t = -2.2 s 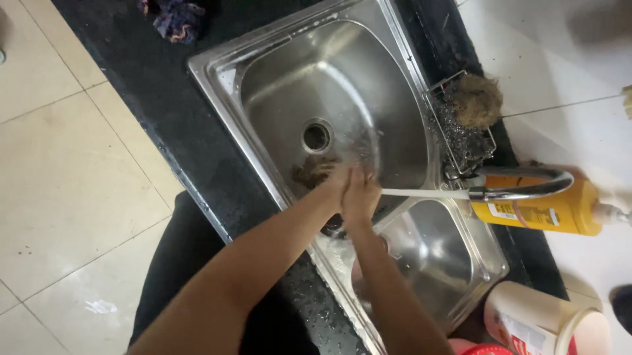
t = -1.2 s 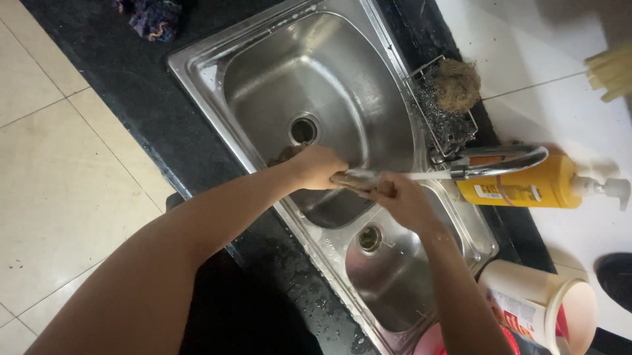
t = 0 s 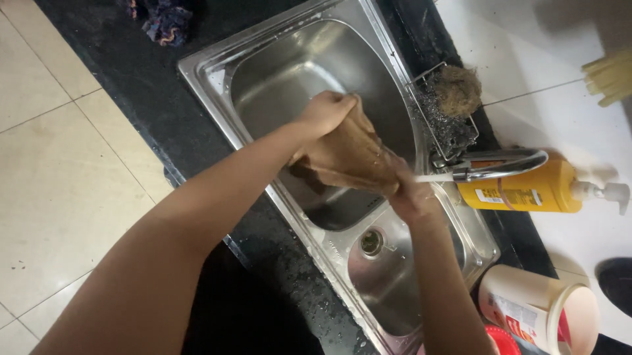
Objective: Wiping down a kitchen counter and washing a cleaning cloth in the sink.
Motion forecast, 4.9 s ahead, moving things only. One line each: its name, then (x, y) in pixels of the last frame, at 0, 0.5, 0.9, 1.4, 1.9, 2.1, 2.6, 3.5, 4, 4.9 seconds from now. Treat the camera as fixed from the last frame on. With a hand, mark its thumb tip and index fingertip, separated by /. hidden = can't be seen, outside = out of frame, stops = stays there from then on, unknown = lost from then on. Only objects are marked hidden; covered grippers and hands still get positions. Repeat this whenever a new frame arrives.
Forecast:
brown cleaning cloth: (348, 154) (358, 171) (345, 160) (339, 172) (324, 138) (319, 137) (318, 157) (345, 179) (357, 176) (344, 185)
left hand: (353, 96)/(346, 109) (362, 149)/(374, 159) (352, 154)/(363, 158) (356, 166)/(353, 180) (335, 96)/(355, 121) (314, 70)/(344, 85) (306, 120)/(331, 138) (405, 177)/(400, 171) (405, 163)/(407, 167) (355, 154)/(359, 170)
right hand: (398, 157)/(383, 151) (370, 139)/(373, 138) (352, 143)/(356, 143) (382, 128)/(365, 131) (342, 181)/(336, 178) (350, 174)/(346, 180) (346, 148)/(343, 163) (450, 175)/(448, 170) (420, 170)/(413, 165) (348, 222)/(339, 205)

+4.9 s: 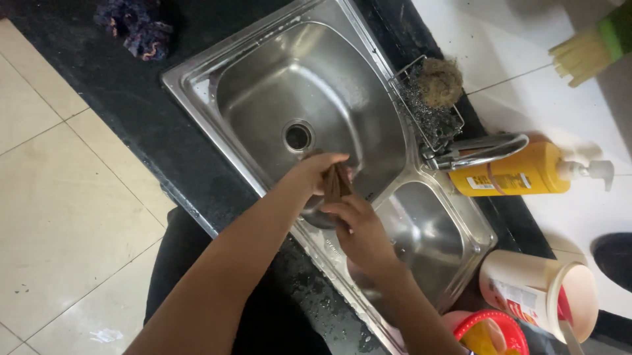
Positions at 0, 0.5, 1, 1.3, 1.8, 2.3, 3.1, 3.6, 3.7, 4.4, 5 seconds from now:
brown cleaning cloth: (336, 183) (367, 182) (367, 181) (351, 167) (377, 192) (450, 262) (494, 275) (529, 307) (552, 292) (493, 219) (504, 240)
left hand: (345, 152)/(350, 168) (370, 160)/(383, 162) (384, 182)/(384, 187) (374, 179)/(367, 188) (381, 194)/(368, 170) (466, 241)/(463, 245) (527, 253)/(522, 242) (572, 232)/(561, 214) (572, 231)/(561, 214) (501, 189)/(484, 185) (554, 231)/(531, 233)
right hand: (341, 220)/(330, 204) (373, 153)/(349, 146) (363, 144)/(356, 144) (340, 155)/(348, 153) (396, 195)/(373, 185) (445, 282)/(453, 264) (491, 312)/(486, 297) (567, 288)/(555, 262) (588, 280)/(571, 250) (568, 224)/(561, 195) (591, 238)/(597, 213)

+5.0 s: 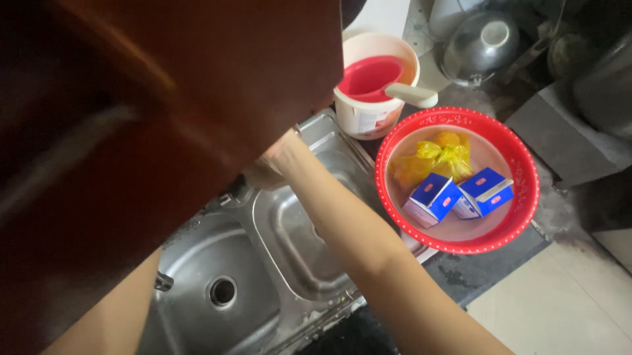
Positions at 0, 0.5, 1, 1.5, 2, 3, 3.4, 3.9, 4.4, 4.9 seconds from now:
brown cleaning cloth: (263, 175) (206, 251) (197, 332) (199, 324) (210, 300) (204, 323) (186, 346) (198, 334) (204, 326) outside
chrome faucet handle: (225, 200) (225, 200) (225, 200) (236, 206) (239, 194) (188, 270) stops
left hand: (233, 152)/(252, 152) (186, 293)/(240, 245) outside/(167, 326) (175, 313)/(175, 308) (190, 275)/(193, 266) (188, 312)/(196, 292) (185, 315)/(199, 294) (199, 300)/(209, 284) (165, 333)/(204, 298) (184, 322)/(185, 314)
right hand: (260, 90)/(231, 89) (197, 210)/(171, 212) (226, 319)/(218, 310) (222, 197)/(226, 194) (233, 197)/(228, 190) (183, 304)/(175, 325) (181, 337)/(185, 306) (185, 311)/(178, 295) (188, 321)/(200, 309) (166, 346)/(168, 331)

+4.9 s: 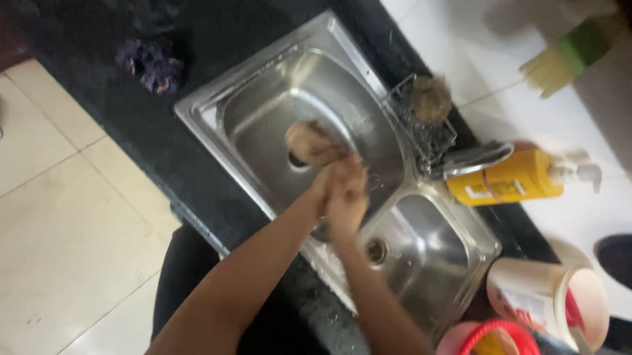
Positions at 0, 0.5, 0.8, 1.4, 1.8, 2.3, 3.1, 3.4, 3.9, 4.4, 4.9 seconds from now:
brown cleaning cloth: (316, 146) (339, 166) (354, 184) (338, 195) (333, 178) (352, 172) (336, 172) (350, 165) (345, 165) (339, 181) (354, 176)
left hand: (356, 165)/(369, 168) (351, 175)/(357, 175) (337, 166)/(346, 159) (344, 155)/(357, 172) (327, 156)/(335, 161) (364, 170)/(366, 174) (330, 140)/(343, 160) (348, 158)/(357, 160) (352, 163)/(345, 150) (355, 158)/(363, 149) (372, 147)/(376, 122)
right hand: (354, 163)/(357, 156) (368, 162)/(368, 164) (401, 172)/(389, 171) (361, 173)/(337, 166) (360, 161)/(350, 163) (353, 157)/(356, 160) (353, 167)/(351, 163) (341, 158)/(349, 154) (372, 155)/(361, 164) (367, 176)/(341, 179) (377, 194)/(360, 178)

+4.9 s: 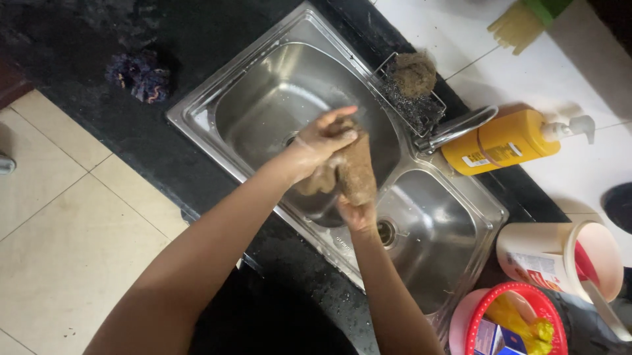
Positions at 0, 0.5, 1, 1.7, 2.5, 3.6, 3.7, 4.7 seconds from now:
brown cleaning cloth: (346, 166) (339, 179) (329, 170) (336, 189) (346, 187) (333, 170) (341, 166) (344, 183)
left hand: (356, 134)/(357, 108) (300, 148)/(313, 159) (309, 150)/(316, 128) (307, 148)/(333, 161) (362, 176)/(360, 181) (326, 142)/(312, 142) (344, 152)/(346, 152) (338, 159)/(338, 156)
right hand: (373, 180)/(354, 166) (395, 165)/(365, 163) (381, 192)/(389, 168) (363, 157)/(356, 162) (353, 141)/(357, 148) (359, 168)/(347, 161) (337, 169)/(342, 159) (381, 180)/(361, 184)

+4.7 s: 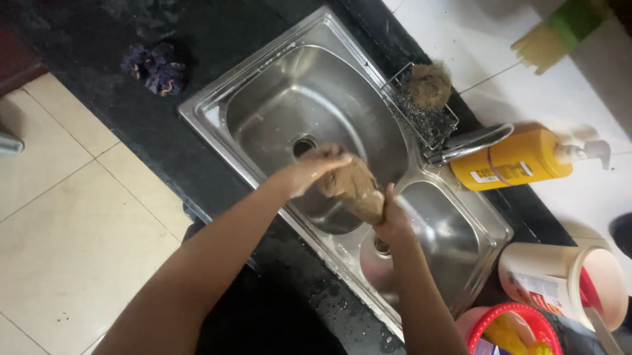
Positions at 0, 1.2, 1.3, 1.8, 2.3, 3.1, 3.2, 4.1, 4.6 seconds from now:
brown cleaning cloth: (354, 185) (340, 167) (324, 173) (354, 179) (348, 174) (353, 160) (350, 167) (332, 172) (361, 168)
left hand: (351, 160)/(350, 158) (358, 157)/(368, 146) (360, 182)/(370, 159) (342, 151)/(350, 160) (361, 166)/(366, 175) (368, 155)/(373, 163) (369, 156)/(372, 164) (369, 173)/(377, 165) (364, 158)/(376, 163)
right hand: (389, 185)/(369, 187) (351, 148)/(354, 152) (361, 146)/(358, 153) (389, 143)/(376, 149) (369, 153)/(378, 145) (370, 155)/(361, 148) (368, 157)/(358, 148) (363, 155)/(368, 152) (375, 147)/(379, 152)

